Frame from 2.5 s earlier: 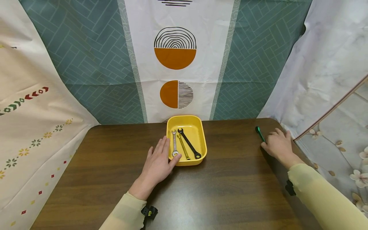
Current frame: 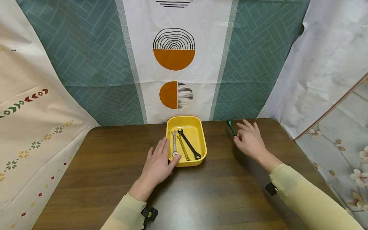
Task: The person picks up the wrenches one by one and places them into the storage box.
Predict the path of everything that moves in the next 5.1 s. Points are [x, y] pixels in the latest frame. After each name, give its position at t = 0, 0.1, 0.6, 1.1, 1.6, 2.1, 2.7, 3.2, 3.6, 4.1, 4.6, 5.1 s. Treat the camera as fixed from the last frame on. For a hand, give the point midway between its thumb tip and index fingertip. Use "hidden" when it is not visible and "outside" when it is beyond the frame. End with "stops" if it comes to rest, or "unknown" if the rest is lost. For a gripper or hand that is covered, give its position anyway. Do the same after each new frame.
green wrench: [235, 135] [233, 134] [225, 134] [219, 133] [213, 133] [206, 133] [198, 135] [192, 136] [189, 138] [188, 141] stops
right hand: [237, 140] [236, 140] [228, 140] [221, 139] [215, 138] [209, 138] [200, 140] [194, 141] [191, 143] [190, 145] [190, 146] [189, 149]

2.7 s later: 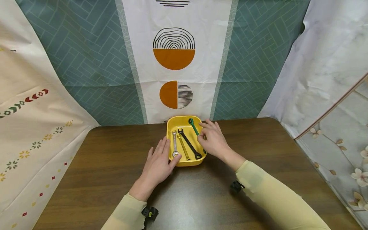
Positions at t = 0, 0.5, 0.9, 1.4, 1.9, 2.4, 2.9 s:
green wrench: [198, 135] [192, 136] [189, 138] [188, 141] [189, 143] [189, 143] hidden
right hand: [200, 139] [194, 141] [191, 143] [191, 145] [190, 146] [190, 149] unknown

